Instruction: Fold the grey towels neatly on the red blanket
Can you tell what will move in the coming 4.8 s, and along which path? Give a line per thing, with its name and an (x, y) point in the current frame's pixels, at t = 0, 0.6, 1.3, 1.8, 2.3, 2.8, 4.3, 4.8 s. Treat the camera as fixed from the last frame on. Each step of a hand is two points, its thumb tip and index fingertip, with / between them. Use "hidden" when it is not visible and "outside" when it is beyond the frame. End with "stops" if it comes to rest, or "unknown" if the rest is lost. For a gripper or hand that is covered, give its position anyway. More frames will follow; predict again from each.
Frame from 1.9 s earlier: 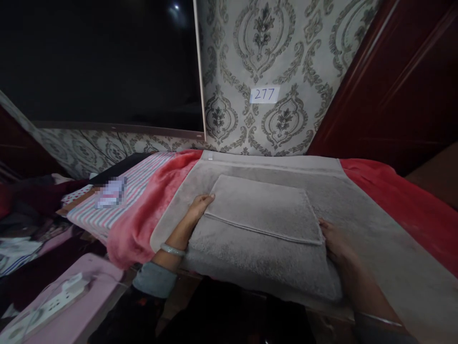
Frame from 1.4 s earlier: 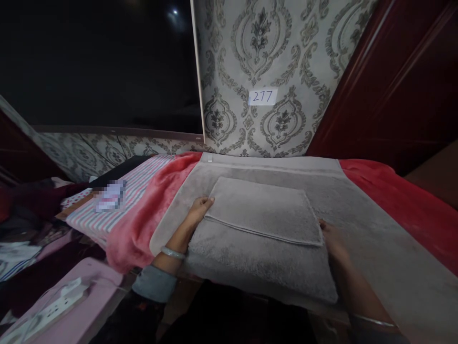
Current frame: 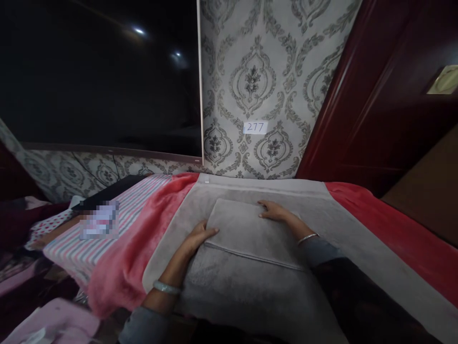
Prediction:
folded grey towel: (250, 241) (253, 215) (265, 242) (266, 242) (263, 244) (265, 245) (263, 239) (263, 238)
left hand: (220, 230)/(220, 226) (218, 201)/(216, 191) (224, 258)/(228, 255) (219, 255)/(217, 253) (218, 254)/(213, 253) (218, 252)/(221, 247) (207, 227)/(205, 222) (238, 244)/(234, 226)
right hand: (262, 216)/(256, 203) (276, 183)/(277, 181) (321, 265)/(313, 252) (274, 290)/(267, 273) (252, 271)/(242, 264) (251, 281)/(237, 266) (266, 272)/(261, 273) (247, 279)/(244, 252)

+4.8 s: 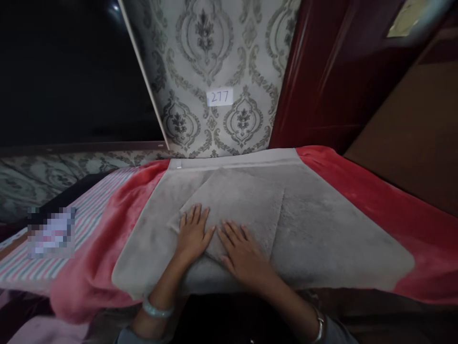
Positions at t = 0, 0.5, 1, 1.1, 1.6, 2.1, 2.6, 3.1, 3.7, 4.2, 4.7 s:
left hand: (211, 226)/(207, 209) (229, 235)/(228, 215) (228, 237)/(229, 217) (228, 238)/(228, 218) (223, 236)/(218, 219) (221, 242)/(220, 228) (207, 232)/(210, 221) (206, 217)/(205, 203) (203, 212)/(195, 199) (223, 203)/(220, 189) (243, 185)/(242, 175)
right hand: (219, 256)/(216, 232) (235, 214)/(228, 201) (260, 191)/(262, 181) (251, 190)/(252, 179) (227, 230)/(217, 215) (221, 202)/(219, 191) (210, 265)/(198, 246) (222, 253)/(212, 233) (234, 282)/(219, 254) (244, 209)/(245, 194) (245, 191)/(249, 179)

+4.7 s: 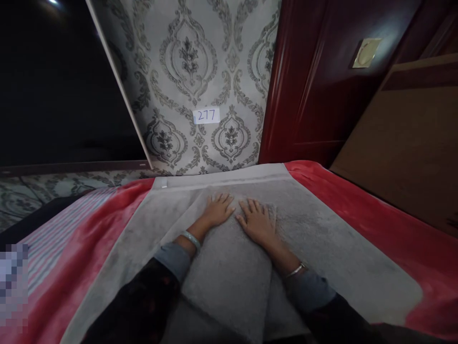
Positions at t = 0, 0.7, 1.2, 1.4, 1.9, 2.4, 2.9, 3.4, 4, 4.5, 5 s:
left hand: (234, 206)/(234, 195) (204, 209)/(201, 199) (218, 242)/(220, 221) (210, 252)/(209, 231) (166, 259)/(168, 240) (193, 262)/(191, 240) (172, 267)/(167, 247) (165, 269)/(164, 250) (160, 250)/(161, 256) stops
right hand: (237, 213)/(240, 200) (249, 224)/(253, 209) (227, 253)/(231, 229) (221, 269)/(227, 241) (251, 312)/(246, 271) (213, 300)/(205, 271) (231, 337)/(212, 309) (198, 290)/(191, 260) (194, 299)/(186, 272) (208, 324)/(193, 292) outside/(226, 316)

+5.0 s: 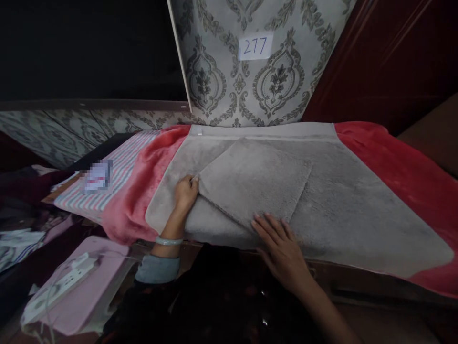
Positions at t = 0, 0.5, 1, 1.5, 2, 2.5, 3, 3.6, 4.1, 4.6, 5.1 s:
left hand: (196, 178)/(196, 181) (196, 178)/(196, 179) (194, 179)/(196, 180) (240, 198)/(238, 180) (239, 203)/(238, 183) (234, 184)/(233, 172) (219, 172)/(212, 161) (246, 151)/(242, 144) (245, 150)/(245, 140) (240, 149)/(237, 143) (224, 163)/(221, 154)
right hand: (264, 244)/(250, 221) (278, 240)/(257, 221) (273, 243)/(262, 233) (248, 206)/(248, 184) (256, 190)/(253, 175) (240, 180)/(238, 167) (241, 180)/(239, 166) (246, 173)/(250, 160) (262, 167)/(268, 155) (274, 169)/(283, 159) (289, 188)/(294, 179)

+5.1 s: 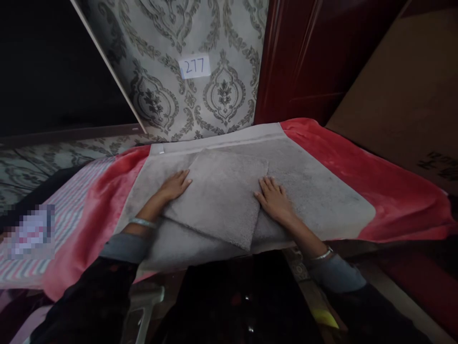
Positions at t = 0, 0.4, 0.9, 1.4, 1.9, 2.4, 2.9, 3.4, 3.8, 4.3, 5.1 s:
left hand: (191, 180)/(187, 171) (202, 206)/(199, 190) (189, 216)/(183, 200) (170, 224)/(164, 209) (171, 226)/(167, 210) (171, 227)/(166, 211) (213, 241)/(212, 218) (201, 204)/(196, 187) (195, 205)/(185, 191) (187, 199)/(181, 189) (218, 164)/(214, 157)
right hand: (253, 191)/(257, 180) (222, 221)/(224, 200) (244, 235)/(240, 213) (255, 244)/(246, 222) (256, 241)/(245, 219) (259, 242)/(236, 224) (252, 237)/(236, 226) (210, 222)/(208, 193) (211, 233)/(206, 207) (230, 224)/(221, 210) unknown

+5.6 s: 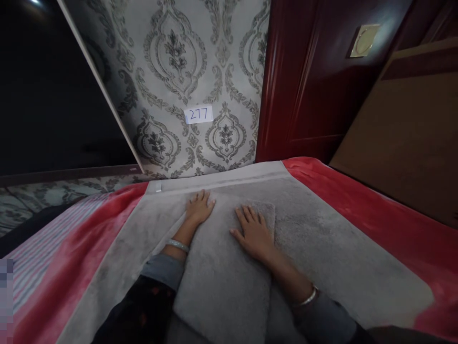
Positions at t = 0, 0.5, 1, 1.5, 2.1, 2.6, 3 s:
left hand: (214, 201)/(208, 193) (211, 201)/(206, 193) (190, 219)/(189, 208) (200, 247)/(200, 226) (169, 272)/(169, 248) (158, 286)/(160, 262) (157, 291)/(166, 267)
right hand: (232, 225)/(236, 207) (246, 217)/(251, 203) (253, 223)/(254, 208) (219, 263)/(224, 235) (248, 301)/(241, 268) (270, 334)/(257, 292) (272, 339)/(260, 302)

